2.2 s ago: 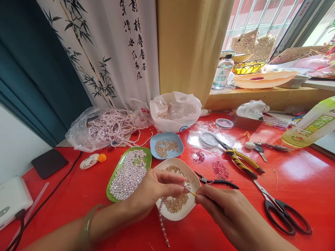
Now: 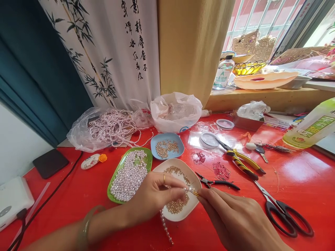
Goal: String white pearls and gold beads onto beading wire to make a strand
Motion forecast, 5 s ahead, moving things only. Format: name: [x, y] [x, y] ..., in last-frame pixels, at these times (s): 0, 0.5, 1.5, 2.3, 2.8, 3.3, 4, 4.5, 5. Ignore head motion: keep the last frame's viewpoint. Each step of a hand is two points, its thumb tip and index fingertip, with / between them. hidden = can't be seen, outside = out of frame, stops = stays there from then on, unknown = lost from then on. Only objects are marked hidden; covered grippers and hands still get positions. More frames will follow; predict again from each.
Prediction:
yellow tweezers: [195, 193] [214, 185] [206, 188] [202, 193] [202, 199] [202, 198] [199, 198] [195, 196] [196, 192]
left hand: [186, 191]/[190, 195] [184, 188]/[189, 189] [193, 209]/[194, 204] [183, 189]/[185, 186] [185, 194]/[187, 190] [186, 194]/[187, 192] [187, 194]/[188, 191] [187, 195]/[189, 193] [187, 189]/[187, 189]
right hand: [209, 200]/[202, 205] [201, 185]/[211, 201] [194, 190]/[203, 202] [198, 191]/[199, 205] [194, 194]/[194, 213] [195, 193]/[200, 216] [196, 194]/[209, 216] [197, 196]/[207, 217] [201, 195]/[200, 207]

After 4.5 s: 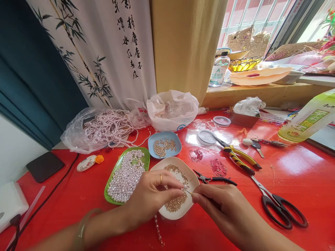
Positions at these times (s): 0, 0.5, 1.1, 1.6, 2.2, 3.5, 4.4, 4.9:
pearl and gold bead strand: [157, 224] [157, 223] [156, 219] [184, 175] [181, 177] [187, 186] [184, 184] [181, 225]
yellow tweezers: [193, 194] [193, 189] [204, 186] [227, 172] [233, 166] [205, 202] [205, 201] [213, 219]
left hand: [184, 193]/[186, 191] [184, 188]/[184, 187] [182, 184]/[185, 182] [176, 179]/[178, 188] [171, 179]/[179, 176] [173, 186]/[183, 161] [165, 194]/[182, 159] [182, 187]/[186, 182]
right hand: [194, 193]/[204, 214] [198, 193]/[197, 204] [189, 192]/[197, 207] [207, 160]/[217, 172] [213, 151]/[218, 161] [187, 194]/[185, 208] [188, 189]/[186, 201] [195, 222]/[198, 241]

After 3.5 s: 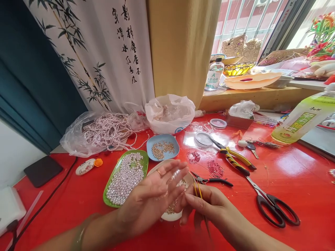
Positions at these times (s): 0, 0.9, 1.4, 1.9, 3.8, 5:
pearl and gold bead strand: [183, 187] [181, 185] [177, 224] hidden hidden [182, 236]
yellow tweezers: [200, 201] [200, 200] [207, 217] [195, 222] hidden hidden
left hand: [170, 186]/[179, 163] [161, 193]/[179, 161] [178, 187]/[183, 183] outside/[205, 238] [176, 239]/[167, 246] [177, 222]/[176, 225]
right hand: [183, 194]/[182, 208] [184, 189]/[183, 202] [190, 220]/[194, 239] [190, 231]/[185, 232] [207, 174]/[201, 174] [206, 165]/[204, 169]

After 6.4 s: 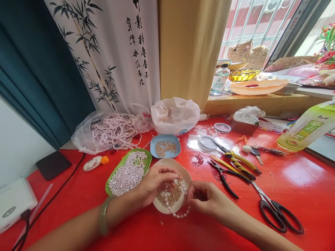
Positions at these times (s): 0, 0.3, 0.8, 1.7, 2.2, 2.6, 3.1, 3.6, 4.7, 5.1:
left hand: [179, 178]/[179, 177] [179, 178]/[178, 177] [182, 180]/[179, 180] [183, 181]/[180, 182] [184, 181]/[180, 182] [183, 180]/[179, 181] [183, 181]/[179, 181] [185, 183]/[181, 186] [183, 182]/[180, 183] [182, 183]/[181, 184]
right hand: [188, 202]/[190, 204] [191, 209]/[192, 210] [192, 192]/[195, 194] [184, 194]/[187, 204] [185, 190]/[189, 202] [186, 190]/[191, 201] [186, 195]/[190, 206] [187, 195]/[191, 207] [186, 188]/[191, 200] [186, 187]/[190, 198]

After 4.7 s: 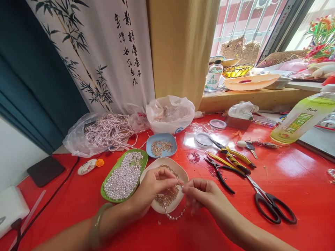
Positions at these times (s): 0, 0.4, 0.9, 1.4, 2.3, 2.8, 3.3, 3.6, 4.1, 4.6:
pearl and gold bead strand: [175, 211] [175, 211] [177, 211] [180, 213] [180, 213] [180, 213] [180, 213] [180, 213] [177, 217] [177, 224]
left hand: [179, 180]/[176, 182] [178, 181]/[176, 182] [181, 187]/[179, 186] [178, 181]/[181, 179] [177, 185]/[182, 181] [177, 185]/[183, 183] [178, 186]/[183, 184] [178, 185]/[180, 185] [181, 196]/[183, 183] [183, 197]/[185, 199]
right hand: [181, 186]/[186, 198] [181, 185]/[186, 196] [183, 181]/[185, 191] [181, 187]/[185, 198] [181, 188]/[186, 200] [181, 188]/[185, 200] [180, 187]/[182, 196] [181, 188]/[179, 192] [180, 198]/[184, 203] [181, 203]/[179, 200]

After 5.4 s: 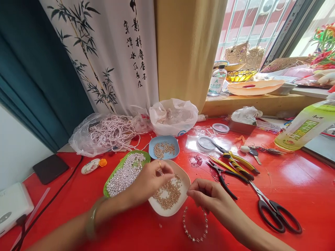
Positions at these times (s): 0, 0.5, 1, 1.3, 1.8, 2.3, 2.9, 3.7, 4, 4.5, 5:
pearl and gold bead strand: [195, 227] [198, 224] [198, 224] [198, 224] [199, 221] [195, 223] [200, 212] [204, 200] [203, 201] [203, 202] [203, 220]
left hand: [173, 174]/[172, 176] [164, 152]/[164, 151] [163, 151]/[163, 150] [162, 152]/[162, 151] [186, 185]/[195, 181] [184, 190]/[187, 192] [183, 183]/[184, 184] [177, 172]/[175, 173] [175, 172]/[175, 172] [176, 171]/[175, 172] [186, 186]/[185, 183]
right hand: [187, 191]/[191, 200] [191, 191]/[193, 198] [189, 190]/[192, 197] [189, 190]/[191, 196] [193, 185]/[199, 195] [188, 190]/[187, 193] [196, 186]/[192, 190] [198, 171]/[199, 178] [196, 172]/[198, 180] [194, 175]/[196, 181] [194, 190]/[194, 196]

